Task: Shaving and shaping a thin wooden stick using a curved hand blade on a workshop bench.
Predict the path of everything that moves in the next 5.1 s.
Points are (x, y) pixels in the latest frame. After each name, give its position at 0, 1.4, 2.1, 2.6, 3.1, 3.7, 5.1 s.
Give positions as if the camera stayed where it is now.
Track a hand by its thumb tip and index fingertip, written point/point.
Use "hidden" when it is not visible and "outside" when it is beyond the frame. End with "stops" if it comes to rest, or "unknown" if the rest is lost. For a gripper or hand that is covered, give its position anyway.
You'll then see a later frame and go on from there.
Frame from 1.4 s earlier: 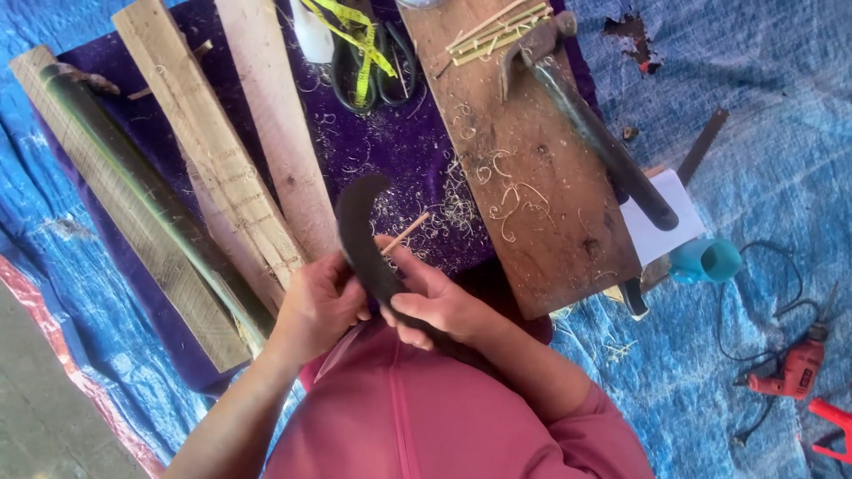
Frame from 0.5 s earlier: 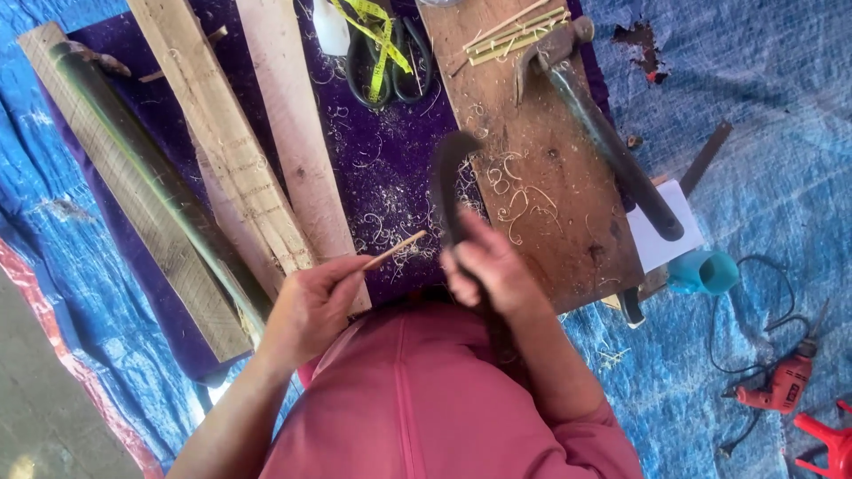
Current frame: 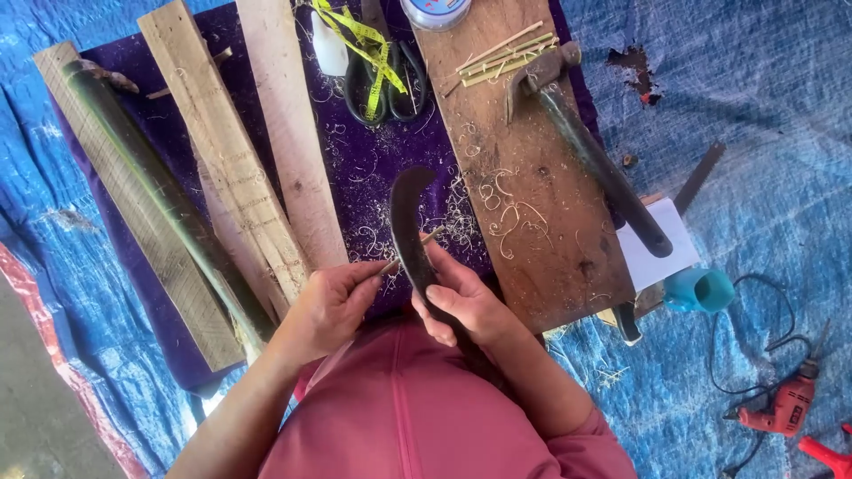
curved dark hand blade: (419, 273) (391, 302) (395, 304) (420, 281) (390, 303) (406, 280) (379, 301)
thin wooden stick: (395, 263) (400, 271) (405, 273) (386, 308) (403, 273) (373, 287) (391, 268)
left hand: (377, 280)/(396, 263) (384, 296)/(397, 316) (379, 297)/(405, 307) (352, 323)/(397, 311) (373, 305)/(394, 313) (363, 304)/(381, 289) (365, 287)/(384, 297)
right hand: (427, 291)/(410, 233) (401, 334)/(416, 241) (408, 339)/(407, 246) (426, 314)/(427, 246) (404, 332)/(382, 266) (414, 305)/(401, 236) (397, 334)/(382, 253)

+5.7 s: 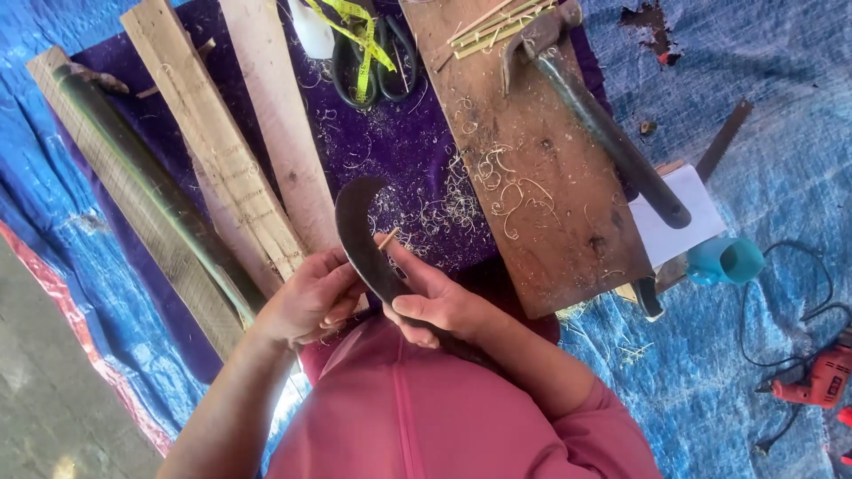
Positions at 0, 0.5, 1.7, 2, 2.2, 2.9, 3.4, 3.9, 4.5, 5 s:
curved dark hand blade: (379, 279) (435, 243) (424, 258) (454, 253) (404, 279) (370, 264) (371, 263) (366, 272) (371, 273) (376, 271)
thin wooden stick: (385, 242) (346, 246) (430, 221) (408, 243) (418, 232) (394, 230) (391, 232) stops
left hand: (362, 261)/(362, 290) (347, 254)/(353, 249) (391, 256)/(404, 252) (380, 273)/(391, 269) (388, 259)/(397, 261) (369, 249)/(381, 279) (358, 265)/(366, 277) (354, 263)/(368, 280) (350, 272)/(362, 294) (344, 274)/(362, 265)
right hand: (394, 307)/(373, 236) (441, 261)/(426, 197) (435, 276)/(411, 226) (462, 276)/(446, 206) (416, 302)/(395, 233) (390, 292)/(367, 227) (384, 289)/(362, 227) (380, 299)/(357, 235) (384, 304)/(366, 231) (390, 297)/(364, 244)

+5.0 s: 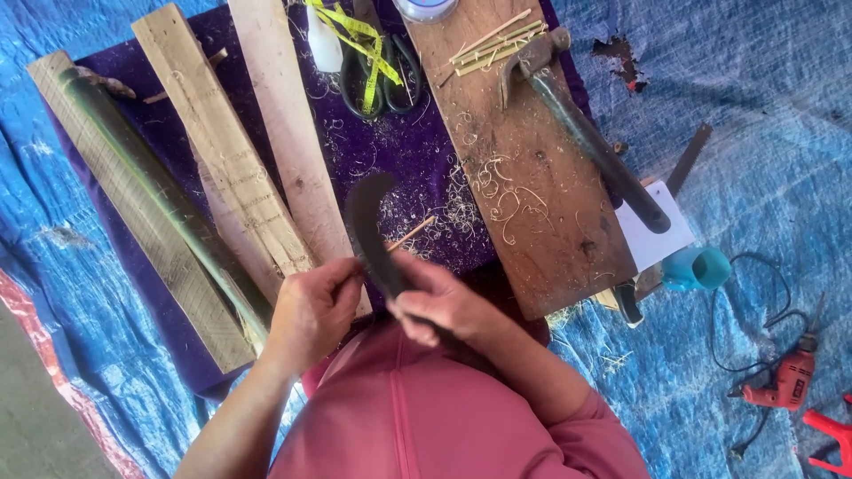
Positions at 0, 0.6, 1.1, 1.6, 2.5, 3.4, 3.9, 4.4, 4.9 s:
curved dark hand blade: (387, 275) (481, 237) (384, 289) (406, 269) (391, 282) (398, 277) (462, 237) (441, 247) (405, 269)
thin wooden stick: (401, 242) (381, 257) (401, 245) (382, 267) (405, 249) (402, 234) (385, 258) (370, 243) (380, 261)
left hand: (357, 278)/(373, 270) (336, 297)/(348, 278) (367, 286)/(384, 300) (360, 289)/(378, 298) (360, 289)/(373, 284) (349, 275)/(367, 272) (337, 290)/(361, 298) (329, 279)/(350, 295) (356, 276)/(343, 306)
right hand: (402, 301)/(376, 250) (479, 244)/(465, 205) (398, 320)/(380, 243) (415, 299)/(395, 244) (403, 313)/(380, 249) (410, 301)/(419, 219) (461, 248)/(452, 196) (442, 262)/(434, 201) (413, 293)/(393, 222)

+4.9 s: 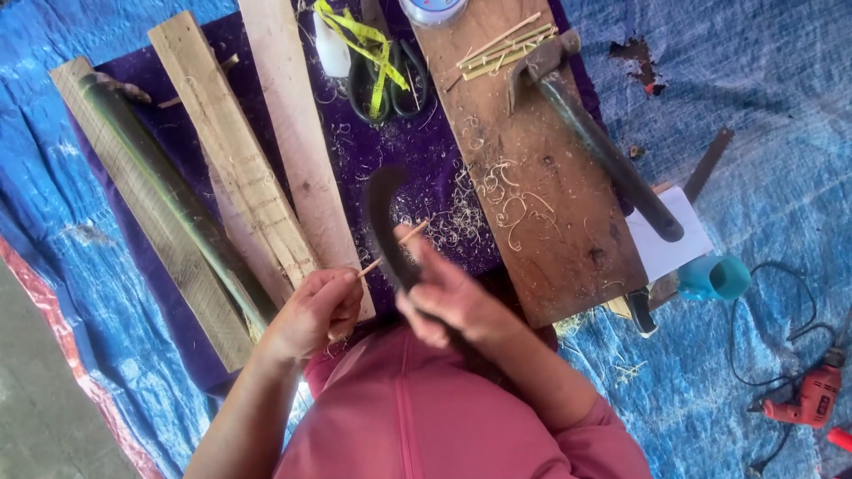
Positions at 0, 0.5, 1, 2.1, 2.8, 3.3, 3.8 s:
curved dark hand blade: (402, 269) (495, 232) (412, 281) (389, 275) (454, 248) (382, 283) (441, 250)
thin wooden stick: (379, 261) (368, 268) (364, 247) (400, 239) (379, 243) (408, 243) (386, 266)
left hand: (355, 275)/(342, 305) (332, 290)/(321, 322) (375, 245)/(377, 241) (361, 268)/(378, 292) (345, 275)/(361, 274) (370, 274)/(370, 304) (354, 295)/(365, 306)
right hand: (410, 293)/(392, 222) (495, 244)/(479, 202) (424, 304)/(400, 239) (401, 296)/(376, 243) (458, 263)/(455, 205) (395, 309)/(373, 252) (443, 269)/(423, 227)

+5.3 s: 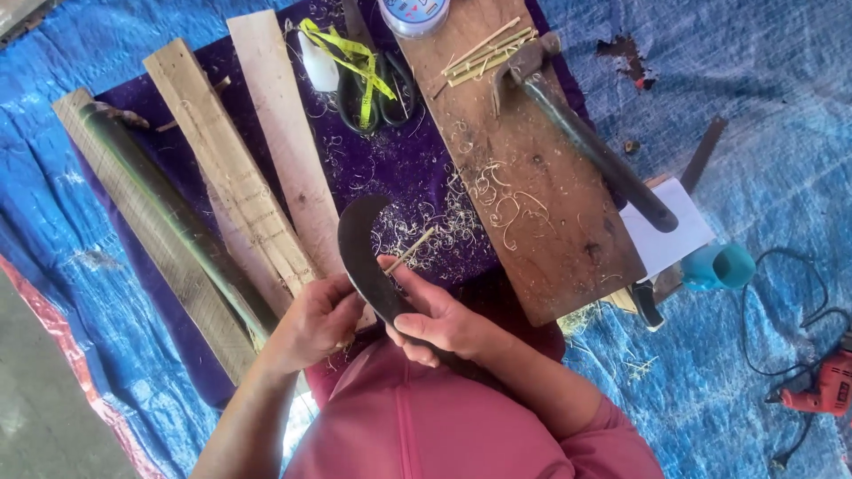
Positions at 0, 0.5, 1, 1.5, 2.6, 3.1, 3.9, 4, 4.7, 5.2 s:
curved dark hand blade: (381, 295) (379, 295) (373, 295) (373, 295) (387, 290) (440, 253) (373, 292) (413, 252) (472, 229) (422, 250)
thin wooden stick: (402, 258) (395, 256) (391, 258) (397, 259) (403, 264) (386, 273) (390, 255) (365, 274) (323, 279) (398, 247)
left hand: (366, 298)/(379, 316) (364, 292)/(382, 290) (355, 298)/(375, 292) (366, 291)/(370, 299) (373, 296)/(382, 286) (348, 305)/(365, 295) (348, 296)/(358, 293) (332, 301)/(341, 285) (294, 320)/(308, 308) (396, 268)/(404, 250)
right hand: (397, 326)/(378, 257) (392, 324)/(372, 251) (386, 320)/(360, 258) (389, 322)/(367, 262) (399, 319)/(379, 252) (439, 279)/(420, 233) (387, 318)/(361, 259) (422, 273)/(405, 228) (477, 242)/(458, 204) (440, 266)/(409, 217)

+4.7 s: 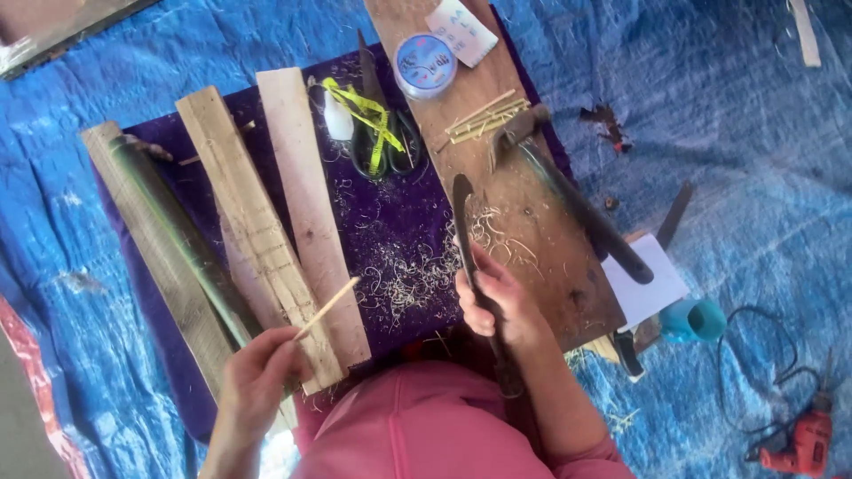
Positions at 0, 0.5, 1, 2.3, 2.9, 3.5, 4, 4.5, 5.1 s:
curved dark hand blade: (471, 269) (425, 285) (455, 265) (404, 249) (377, 281) (338, 323) (334, 325) (338, 320) (413, 273)
thin wooden stick: (325, 309) (402, 281) (363, 240) (351, 273) (327, 275) (353, 279) (352, 282) (349, 283) (335, 300)
left hand: (293, 348)/(307, 336) (399, 301)/(407, 284) (353, 260)/(366, 236) (312, 310)/(335, 299) (307, 307)/(321, 291) (318, 320)/(337, 320) (314, 322)/(326, 324) (316, 318)/(319, 331) (297, 331)/(307, 338)
right hand: (475, 281)/(459, 244) (440, 301)/(414, 253) (463, 278)/(422, 233) (416, 264)/(387, 220) (381, 298)/(357, 236) (351, 343)/(327, 280) (350, 347)/(324, 286) (353, 338)/(326, 288) (416, 283)/(391, 246)

